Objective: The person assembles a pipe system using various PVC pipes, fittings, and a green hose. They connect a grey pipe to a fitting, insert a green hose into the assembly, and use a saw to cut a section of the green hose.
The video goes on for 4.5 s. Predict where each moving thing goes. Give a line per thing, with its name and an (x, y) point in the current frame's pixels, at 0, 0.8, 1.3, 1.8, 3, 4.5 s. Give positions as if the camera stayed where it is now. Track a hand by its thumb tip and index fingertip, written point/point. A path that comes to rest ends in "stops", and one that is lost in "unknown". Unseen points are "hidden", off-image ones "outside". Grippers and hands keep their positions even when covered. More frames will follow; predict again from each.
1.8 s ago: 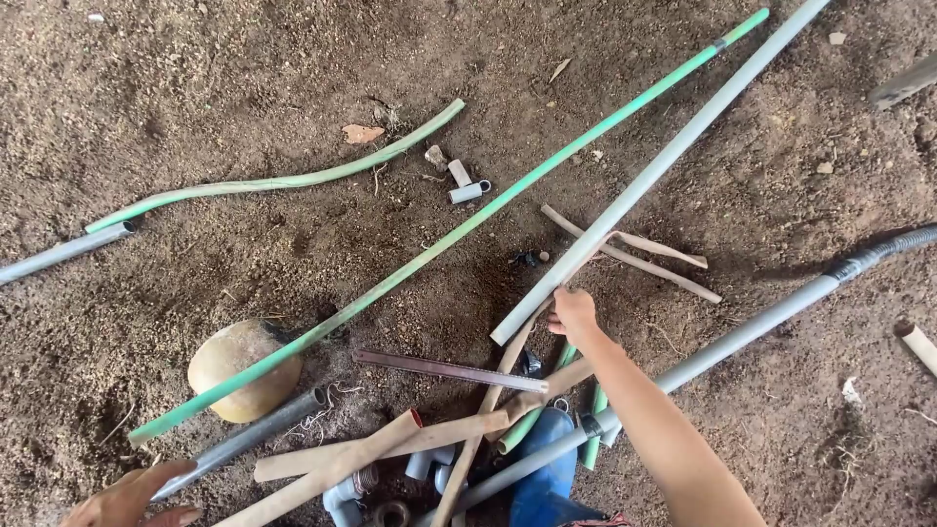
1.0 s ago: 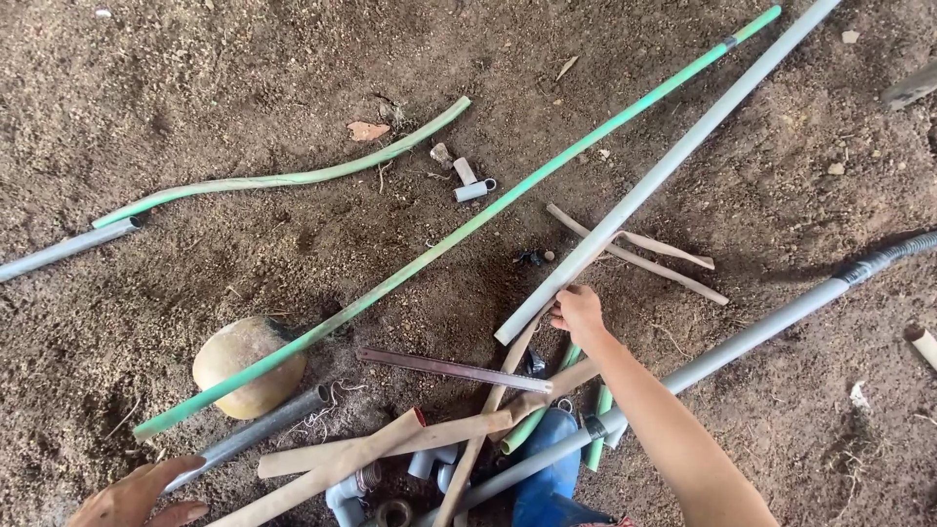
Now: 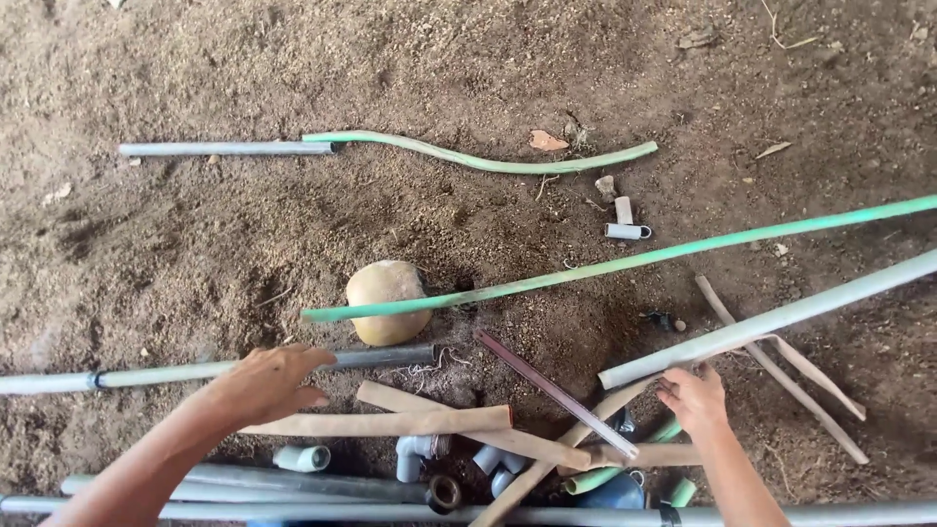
long bent tan flat hose: (630, 392) (842, 465) (833, 323) (738, 387) (764, 361) (672, 470)
joined grey and green pipe with dark end: (95, 381) (95, 381) (95, 381) (95, 381) (95, 381) (45, 388)
dark metal hacksaw: (556, 392) (640, 491) outside stops
left hand: (321, 393)/(333, 362) (304, 424)/(309, 367) (333, 479)/(363, 406) outside (431, 443)/(403, 390) (379, 347)/(377, 334)
right hand: (668, 374)/(692, 357) (936, 440)/outside outside outside outside (505, 428)/(522, 354)

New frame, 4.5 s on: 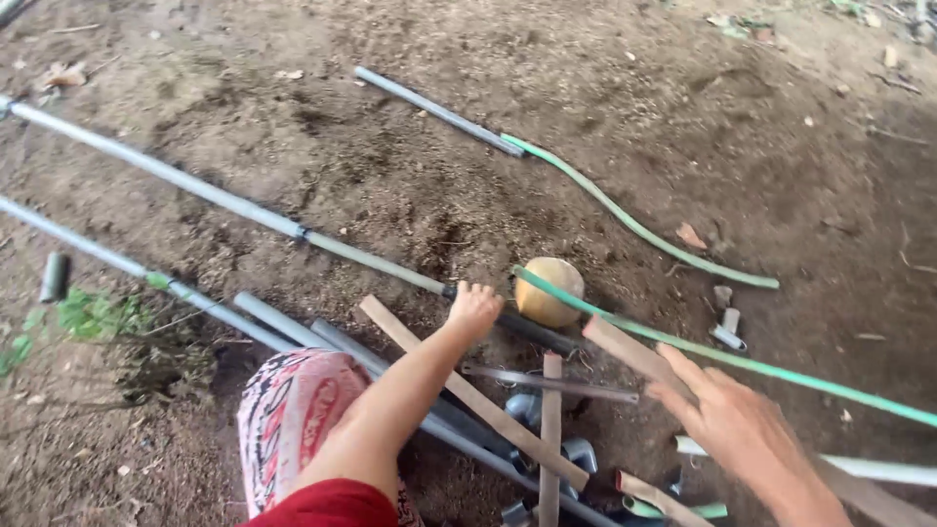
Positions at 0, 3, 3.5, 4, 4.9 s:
long bent tan flat hose: (791, 457) hidden (659, 437) (713, 411) (905, 482)
joined grey and green pipe with dark end: (286, 227) (200, 189) (286, 188) (299, 228) (306, 193)
left hand: (488, 315)/(488, 304) (225, 180)/(225, 198) (305, 185)/(300, 197) (539, 373)/(574, 338) (515, 287)/(513, 266)

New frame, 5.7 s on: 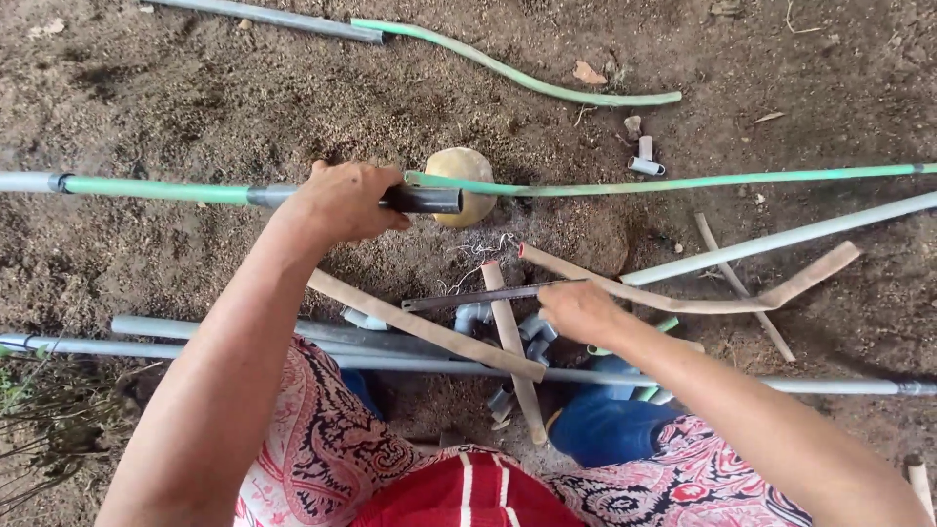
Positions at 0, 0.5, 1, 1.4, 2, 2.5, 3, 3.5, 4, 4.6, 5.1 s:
medium tan flat hose: (422, 328) (439, 335) (514, 335) (631, 253) (812, 44) (753, 143) (712, 156) (746, 176) (754, 226) (739, 218) (737, 253)
joined grey and green pipe with dark end: (73, 184) (56, 180) (76, 190) (87, 182) (68, 186) (60, 207) (67, 201) (76, 197) (56, 191) stops
dark metal hacksaw: (490, 296) (460, 350) stops
left hand: (412, 223)/(397, 201) (424, 226)/(418, 203) (421, 219)/(422, 201) (430, 221)/(413, 203) (430, 220)/(420, 197) (464, 243)/(453, 203) (453, 218)/(448, 192) (456, 218)/(447, 190) (460, 208)/(448, 173) stops
right hand: (546, 303)/(549, 306) (480, 363)/(475, 336) (554, 354)/(536, 328) (689, 323)/(682, 291) (600, 124)/(605, 137) (591, 134)/(563, 167) (481, 204)/(482, 178) (467, 194)/(478, 183) (527, 190)/(538, 168) (515, 193)/(527, 171) (499, 189)/(523, 173)

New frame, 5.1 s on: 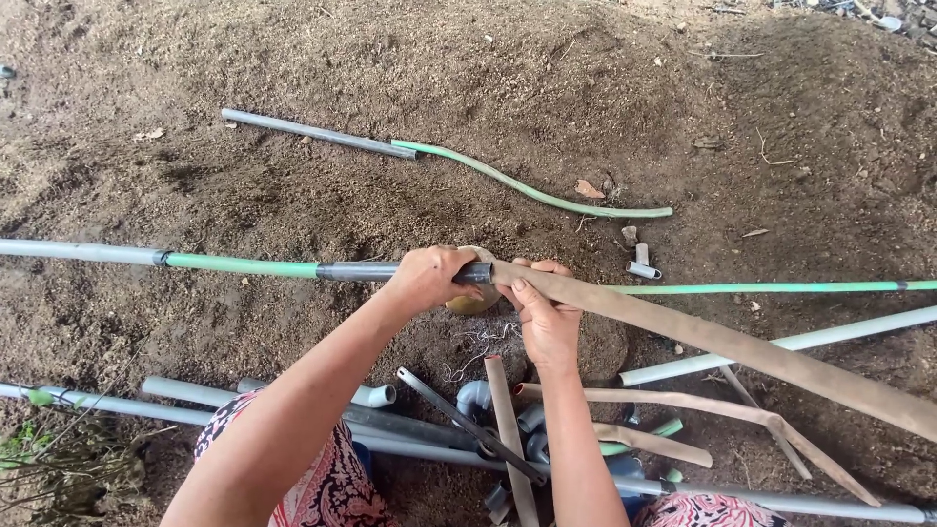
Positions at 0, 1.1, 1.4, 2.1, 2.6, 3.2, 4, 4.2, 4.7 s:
medium tan flat hose: (710, 338) (713, 293) (706, 306) (705, 323) (705, 335) (710, 323) (707, 294) (708, 311) (708, 312)
left hand: (476, 294)/(469, 265) (475, 301)/(469, 272) (505, 304)/(494, 270) (503, 304)/(501, 269) (501, 302)/(498, 266) (504, 303)/(504, 265) (502, 302)/(499, 275) stops

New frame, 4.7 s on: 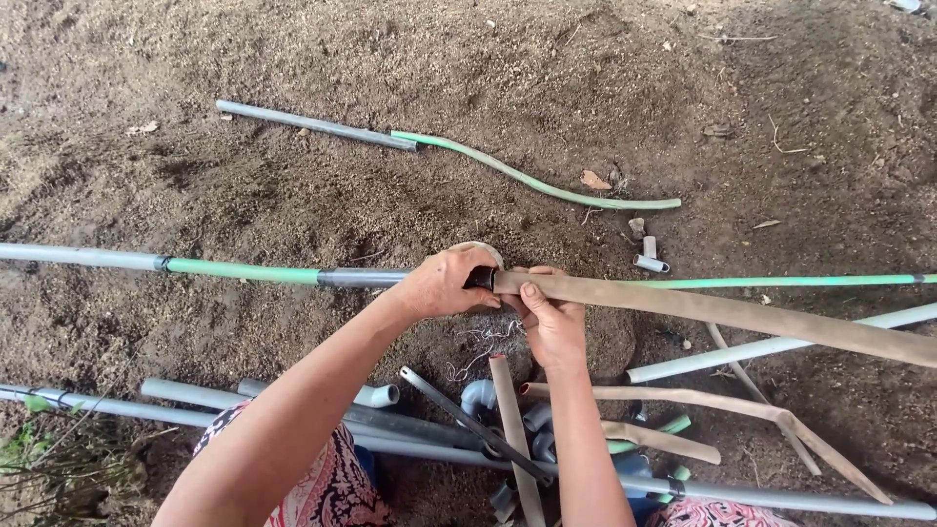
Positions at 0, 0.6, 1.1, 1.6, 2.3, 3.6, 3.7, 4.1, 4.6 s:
medium tan flat hose: (717, 310) (711, 336) (708, 311) (711, 333) (661, 346) (620, 379) stops
long green hose with tape band: (710, 283) (710, 283) (710, 283) (710, 283) (710, 283) (690, 304) (691, 301) (690, 304) (721, 255)
left hand: (499, 306)/(497, 266) (498, 304)/(493, 266) (497, 305)/(499, 265) (496, 296)/(496, 267) (494, 290)/(495, 266) (451, 291)/(457, 270) (451, 293)/(454, 272) (448, 289)/(449, 267) (457, 275)/(455, 259)
right hand: (525, 281)/(534, 272) (523, 283)/(533, 272) (514, 287)/(528, 271) (510, 286)/(523, 270) (525, 327)/(527, 330) (513, 304)/(521, 292) (511, 299)/(518, 270) (533, 276)/(524, 270) (578, 251)/(553, 228)

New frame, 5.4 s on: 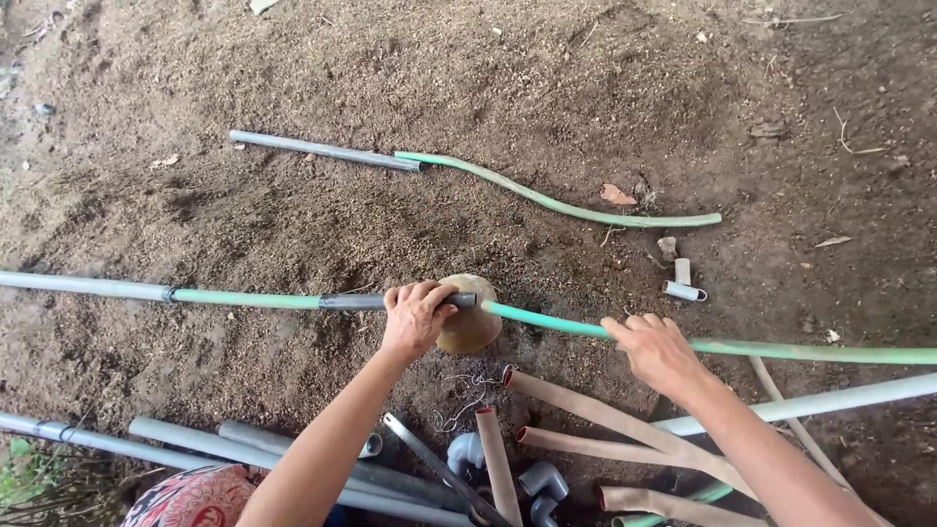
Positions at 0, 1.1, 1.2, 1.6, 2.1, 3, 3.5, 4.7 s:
joined grey and green pipe with dark end: (168, 293) (131, 315) (126, 316) (143, 303) (160, 299) (161, 291) stops
long green hose with tape band: (761, 350) (675, 316) (670, 310) (557, 323) (742, 405) (745, 402) (751, 353) (740, 306)
right hand: (624, 339)/(600, 318) (598, 314)/(576, 294) (588, 309)/(566, 293) (570, 342)/(555, 313) (570, 337)/(561, 323) (576, 341)/(580, 324) (568, 320)/(573, 331) (545, 307)/(569, 315)

